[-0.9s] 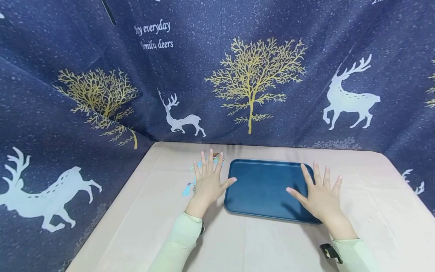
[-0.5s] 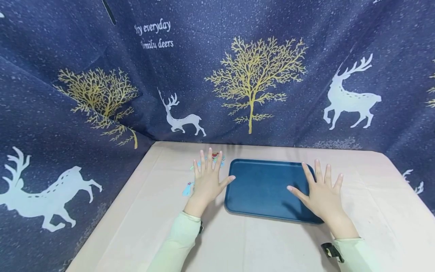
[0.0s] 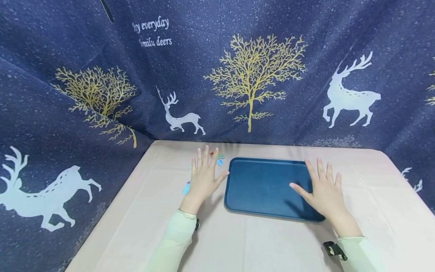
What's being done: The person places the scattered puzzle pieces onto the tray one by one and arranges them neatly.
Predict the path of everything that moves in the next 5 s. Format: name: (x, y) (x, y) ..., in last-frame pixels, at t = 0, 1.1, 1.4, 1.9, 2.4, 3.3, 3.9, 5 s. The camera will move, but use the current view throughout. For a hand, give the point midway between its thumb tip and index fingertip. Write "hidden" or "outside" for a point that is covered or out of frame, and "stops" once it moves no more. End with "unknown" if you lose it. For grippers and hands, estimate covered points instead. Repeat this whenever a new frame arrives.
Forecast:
yellow and light blue puzzle piece: hidden (205, 182) (205, 182) (205, 182) (205, 182) (206, 182) (208, 179) (231, 169)
left hand: (222, 160) (199, 160) (195, 163) (198, 172) (202, 178) (203, 180) (206, 179) (228, 169)
right hand: (300, 172) (315, 168) (317, 168) (318, 172) (317, 177) (318, 184) stops

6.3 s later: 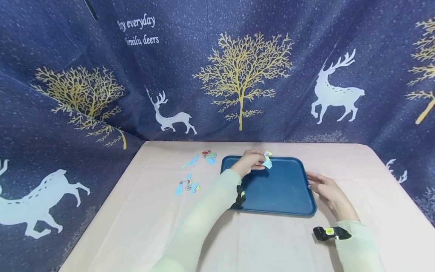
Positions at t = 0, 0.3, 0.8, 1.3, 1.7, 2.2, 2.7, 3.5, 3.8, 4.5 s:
yellow and light blue puzzle piece: (268, 160) (276, 160) (289, 165) (293, 167) stops
left hand: (266, 158) (275, 159) (287, 163) (291, 166) (290, 167) (292, 167) (291, 167) (267, 155) (245, 151) (194, 149)

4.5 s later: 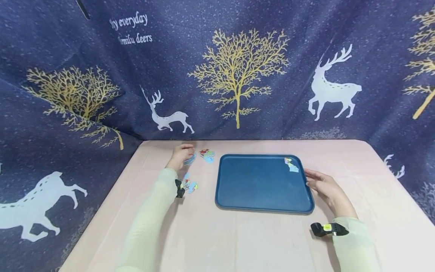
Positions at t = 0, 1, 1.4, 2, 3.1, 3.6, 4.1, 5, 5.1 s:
narrow light blue puzzle piece: (192, 159) (194, 157) (193, 156) (197, 155) (229, 147) (251, 147) (268, 154) (278, 163) (278, 163)
left hand: (192, 148) (190, 158) (191, 158) (195, 154) (227, 145) (250, 146) (266, 152) (276, 162) (276, 162)

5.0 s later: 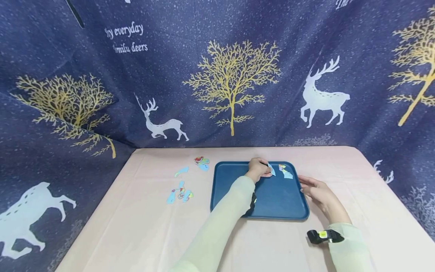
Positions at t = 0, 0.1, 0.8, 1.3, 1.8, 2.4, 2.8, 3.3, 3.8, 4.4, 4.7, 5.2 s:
red puzzle piece: (198, 159) (198, 159) (198, 159) (198, 159) (198, 159) (198, 159) (198, 159) (200, 159) (200, 158) (201, 156) (206, 154) (217, 152)
left hand: (270, 168) (270, 168) (271, 169) (265, 163) (242, 154) (206, 151) (197, 156) (199, 159) (197, 159) (199, 156) (204, 153) (214, 150)

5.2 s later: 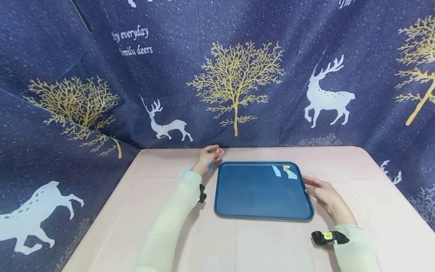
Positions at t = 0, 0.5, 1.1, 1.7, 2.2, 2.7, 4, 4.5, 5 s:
red puzzle piece: (220, 152) (234, 152) (255, 158) (265, 167) (265, 169) stops
left hand: (218, 151) (233, 150) (254, 156) (265, 165) (265, 169) (266, 170) (239, 155) (213, 153) (204, 156)

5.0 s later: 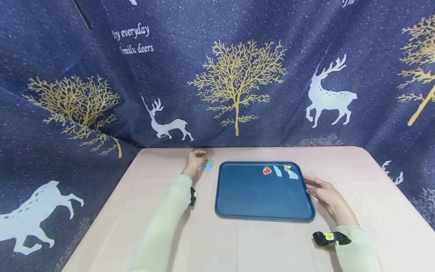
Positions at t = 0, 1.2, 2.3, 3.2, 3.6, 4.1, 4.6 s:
green rainbow-striped puzzle piece: (210, 162) (209, 161) (214, 156) (236, 157) (246, 162) (251, 165) (253, 169)
left hand: (205, 156) (206, 162) (210, 156) (234, 154) (244, 158) (251, 163) (253, 168)

